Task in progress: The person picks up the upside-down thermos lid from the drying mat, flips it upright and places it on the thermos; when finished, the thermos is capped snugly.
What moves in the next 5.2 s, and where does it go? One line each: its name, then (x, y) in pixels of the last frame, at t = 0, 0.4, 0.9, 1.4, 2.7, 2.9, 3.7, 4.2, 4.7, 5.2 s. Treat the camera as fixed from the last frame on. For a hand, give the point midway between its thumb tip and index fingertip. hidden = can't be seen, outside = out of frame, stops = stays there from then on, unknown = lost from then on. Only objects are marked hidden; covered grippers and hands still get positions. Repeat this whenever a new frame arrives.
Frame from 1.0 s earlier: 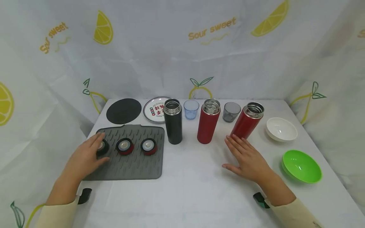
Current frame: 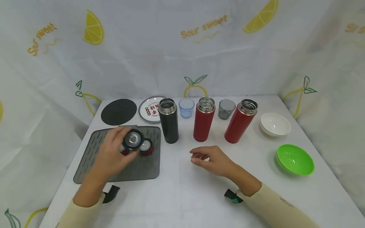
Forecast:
black thermos lid: (133, 140) (182, 162) (176, 144) (166, 100) (167, 104) stops
left hand: (137, 141) (187, 163) (184, 141) (171, 99) (171, 102) (167, 102) (164, 102) (171, 99) (170, 101) (167, 105)
right hand: (194, 158) (186, 156) (185, 144) (177, 118) (173, 119) stops

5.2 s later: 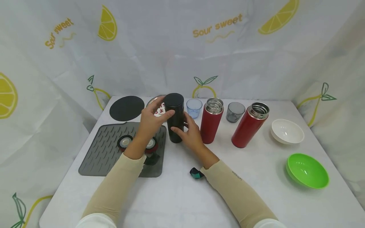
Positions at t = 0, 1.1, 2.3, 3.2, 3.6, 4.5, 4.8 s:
red thermos lid with steel top: (125, 142) (125, 142) (187, 147) (214, 103) stops
left hand: (174, 103) (166, 108) (190, 146) (218, 103) (221, 100) (218, 100) (217, 101)
right hand: (180, 119) (180, 118) (192, 145) (221, 122) (215, 119) stops

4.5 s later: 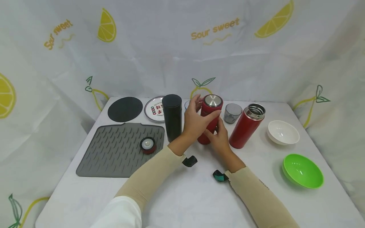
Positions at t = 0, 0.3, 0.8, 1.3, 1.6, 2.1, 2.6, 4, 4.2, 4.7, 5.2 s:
red thermos lid with steel top: (148, 146) (148, 146) (148, 146) (148, 146) (148, 146) (148, 146) (148, 146) (155, 144) (174, 146) (206, 141) (226, 134)
left hand: (216, 101) (215, 102) (209, 102) (217, 102) (217, 105) (219, 104) (217, 102) (162, 144) (181, 146) (208, 142) (233, 133)
right hand: (213, 120) (213, 120) (212, 120) (212, 120) (212, 122) (211, 121) (212, 120) (220, 126) (211, 140) (208, 141) (236, 132)

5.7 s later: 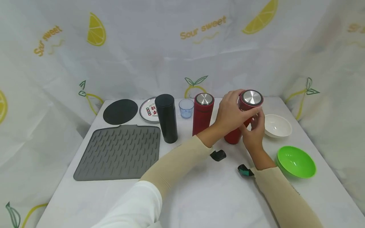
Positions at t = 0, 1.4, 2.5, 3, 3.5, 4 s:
left hand: (258, 101) (250, 103) (252, 102) (257, 100) (252, 104) (254, 103)
right hand: (253, 112) (244, 117) stops

